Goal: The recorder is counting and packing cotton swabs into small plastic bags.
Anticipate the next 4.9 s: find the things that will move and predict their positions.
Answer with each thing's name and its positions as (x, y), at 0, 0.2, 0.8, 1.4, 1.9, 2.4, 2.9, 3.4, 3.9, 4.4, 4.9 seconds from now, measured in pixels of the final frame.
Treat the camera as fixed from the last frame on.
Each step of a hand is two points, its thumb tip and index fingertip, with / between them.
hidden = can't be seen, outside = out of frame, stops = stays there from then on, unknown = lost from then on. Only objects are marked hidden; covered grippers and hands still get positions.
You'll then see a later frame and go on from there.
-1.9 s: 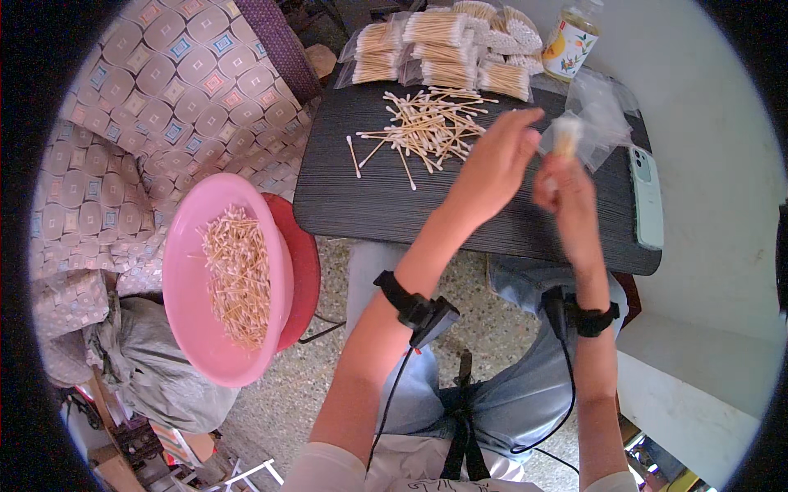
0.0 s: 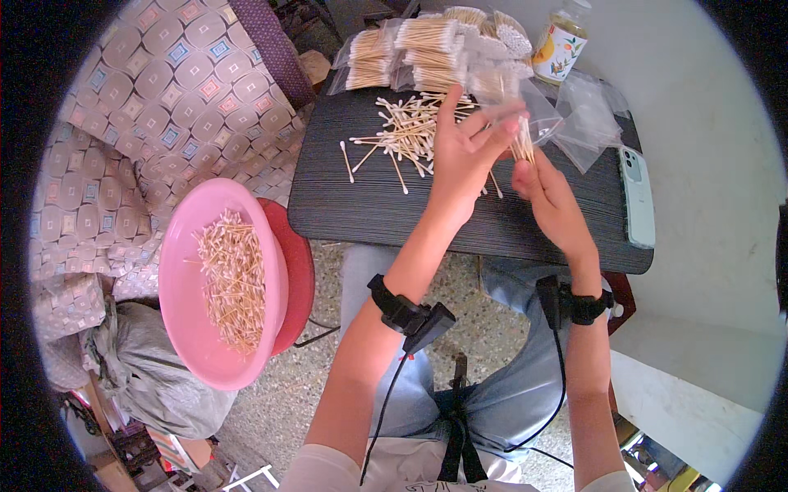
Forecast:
bundle of cotton swabs: (523, 143) (520, 145) (489, 126) (471, 103) (471, 104) (476, 126) (534, 127) (521, 159) (531, 157) (520, 155) (514, 143)
small clear plastic bag: (523, 113) (531, 115) (491, 101) (472, 96) (471, 101) (487, 120) (543, 113) (529, 145) (535, 141) (530, 139) (521, 129)
left hand: (515, 124)/(472, 88) (519, 130)/(519, 112) (468, 103)/(497, 113) (453, 106)/(498, 118) (461, 112)/(499, 114) (490, 120)/(525, 126) (489, 114)/(494, 115) (507, 129)/(506, 134) (519, 142)/(519, 148) (503, 130)/(503, 146) (502, 123)/(503, 134)
right hand: (521, 162)/(509, 152) (514, 164)/(504, 151) (495, 149)/(504, 111) (479, 148)/(499, 99) (486, 137)/(495, 106) (505, 133)/(501, 122) (579, 118)/(559, 116) (566, 129)/(544, 131) (558, 144)/(547, 142) (533, 140)/(528, 143) (533, 125)/(525, 136)

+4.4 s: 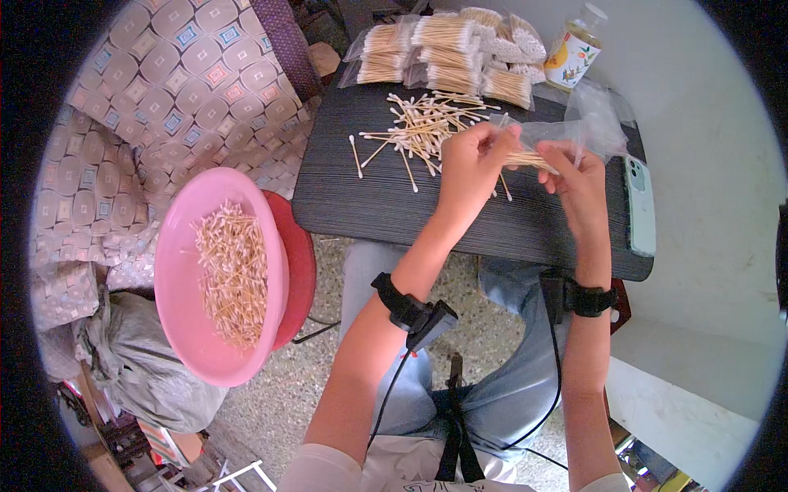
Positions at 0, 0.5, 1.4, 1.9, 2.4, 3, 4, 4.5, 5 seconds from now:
bundle of cotton swabs: (529, 159) (525, 147) (512, 147) (575, 153) stops
small clear plastic bag: (542, 144) (533, 133) (526, 133) (589, 145) stops
bundle of cotton swabs: hidden hidden hidden hidden hidden (444, 128) (490, 132) (508, 125) (476, 130)
left hand: (515, 133)/(514, 149) (517, 127)/(516, 137) (488, 116)/(486, 107) (448, 106)/(454, 97) (411, 100)/(414, 94) (424, 109)/(436, 104) (461, 129)/(464, 121) (489, 106)/(507, 123) (461, 104)/(468, 92)
right hand: (545, 145)/(539, 147) (546, 130)/(537, 141) (553, 141)/(547, 136) (615, 157)/(632, 148) (431, 172)/(493, 117) (453, 146)/(459, 120) (521, 146)/(518, 128) (526, 143)/(522, 124) (484, 149)/(479, 129)

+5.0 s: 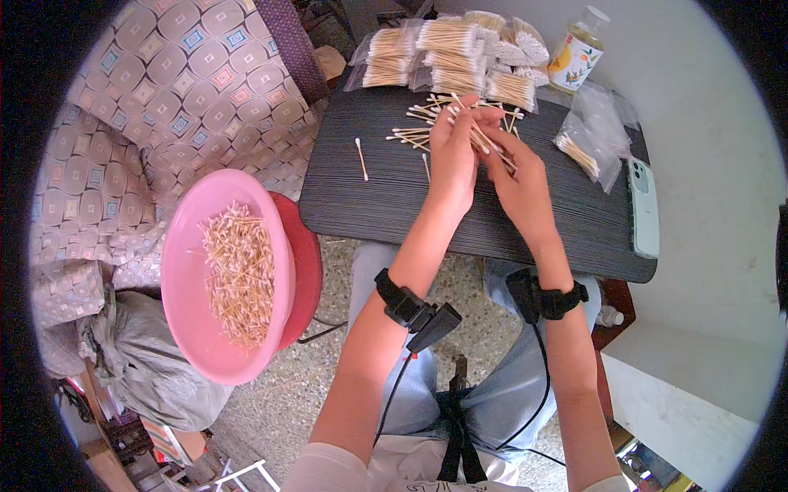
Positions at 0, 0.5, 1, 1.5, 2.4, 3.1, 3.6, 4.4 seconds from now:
bundle of cotton swabs: (480, 133) (475, 138) (471, 116) (474, 120) (531, 146) (493, 146) (462, 148) (489, 137)
left hand: (466, 107)/(472, 96) (466, 110)/(462, 91) (473, 112)/(486, 107) (474, 112)/(492, 113) (529, 157)/(527, 133) (514, 154)/(507, 153) (426, 94)/(467, 102) (509, 134)/(485, 104)
right hand: (488, 151)/(484, 132) (490, 137)/(472, 129) (492, 130)/(482, 119) (500, 131)/(499, 121) (555, 108)/(547, 86) (486, 138)/(467, 128) (477, 135)/(484, 91) (494, 129)/(487, 100)

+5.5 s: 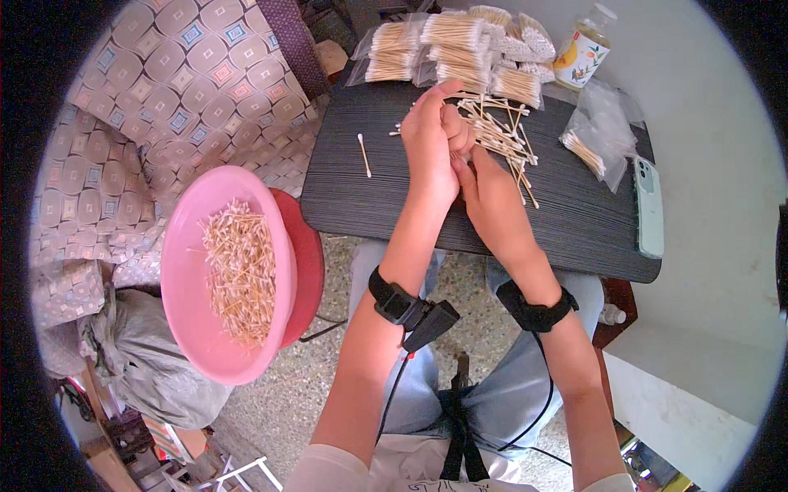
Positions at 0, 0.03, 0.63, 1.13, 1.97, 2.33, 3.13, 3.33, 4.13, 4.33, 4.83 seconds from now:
bundle of cotton swabs: (584, 153) (584, 153) (584, 153) (584, 153) (584, 153) (584, 153) (551, 155) (544, 156) (540, 155) (539, 155) hidden
small clear plastic bag: (597, 146) (597, 146) (597, 146) (597, 146) (597, 146) (597, 146) (564, 159) (569, 163) (581, 166) (582, 165) (576, 160)
bundle of cotton swabs: (458, 145) (459, 145) (507, 132) (444, 128) (466, 137) (477, 141) (589, 137) (619, 156) (574, 187) (573, 187) (576, 193)
left hand: (435, 87)/(461, 93) (433, 87)/(460, 92) (488, 103)/(519, 107) (422, 83)/(450, 131) (448, 89)/(477, 88) (474, 96)/(495, 81) (561, 185)/(563, 169) (574, 209)/(574, 194) (571, 178)/(567, 170) (573, 178)/(569, 169) (572, 194)/(575, 169)
right hand: (456, 167)/(465, 142) (456, 168)/(466, 143) (523, 123)/(528, 101) (473, 147)/(465, 132) (481, 155)/(467, 162) (477, 171)/(480, 173) (591, 153)/(579, 157) (617, 168)/(604, 182) (579, 200)/(575, 218) (579, 197)/(580, 214) (578, 195)/(584, 185)

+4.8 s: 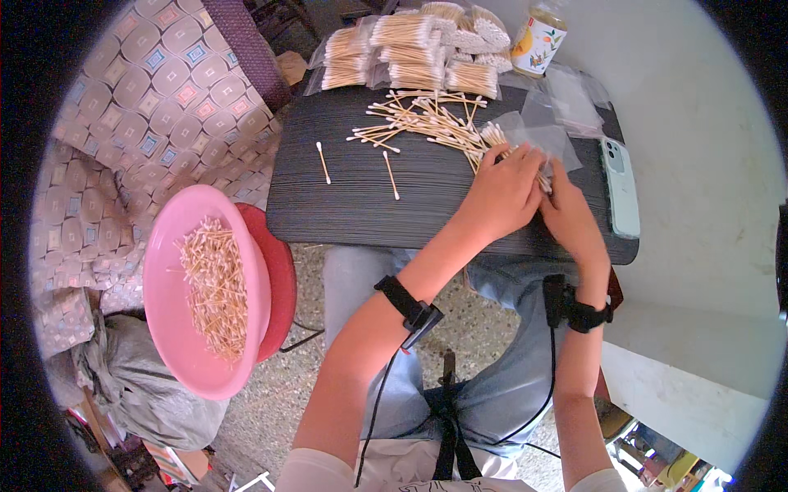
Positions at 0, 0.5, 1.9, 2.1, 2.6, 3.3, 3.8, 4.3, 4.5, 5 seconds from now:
small clear plastic bag: (537, 145) (535, 145) (533, 155) (532, 155) (527, 155) (525, 138) (533, 140) (516, 144) stops
bundle of cotton swabs: (543, 180) (539, 183) (509, 143) (505, 142) (503, 136) (502, 132) (511, 131) (510, 140) stops
left hand: (537, 180)/(538, 155) (547, 197)/(538, 169) (532, 184)/(534, 166) (525, 174)/(528, 164) (518, 158)/(523, 145) (520, 158)/(526, 136) (521, 157)/(527, 128) (481, 130)/(491, 122) (482, 131)/(490, 124) (489, 135)/(495, 134)
right hand: (545, 181)/(551, 170) (547, 166)/(550, 155) (549, 183)/(553, 185) (543, 185)/(549, 186) (555, 173)/(556, 157) (553, 148)/(560, 123) (559, 172)/(555, 148) (595, 264)/(596, 251) (607, 285)/(612, 272) (674, 311)/(686, 296)

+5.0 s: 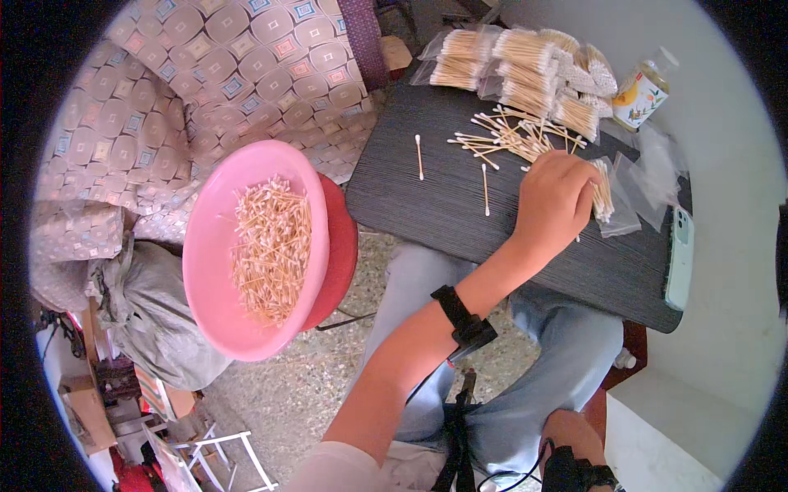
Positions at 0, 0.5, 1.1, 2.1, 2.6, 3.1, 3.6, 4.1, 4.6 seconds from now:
bundle of cotton swabs: (602, 191) (608, 191) (596, 189) (592, 202) stops
left hand: (585, 180)/(591, 181) (586, 181)/(594, 181) (584, 171)/(588, 150) (585, 169)/(583, 175) stops
right hand: (694, 389)/(707, 378) (744, 296)/(752, 275) (623, 208)/(625, 202) (677, 219)/(683, 206) outside outside outside outside outside

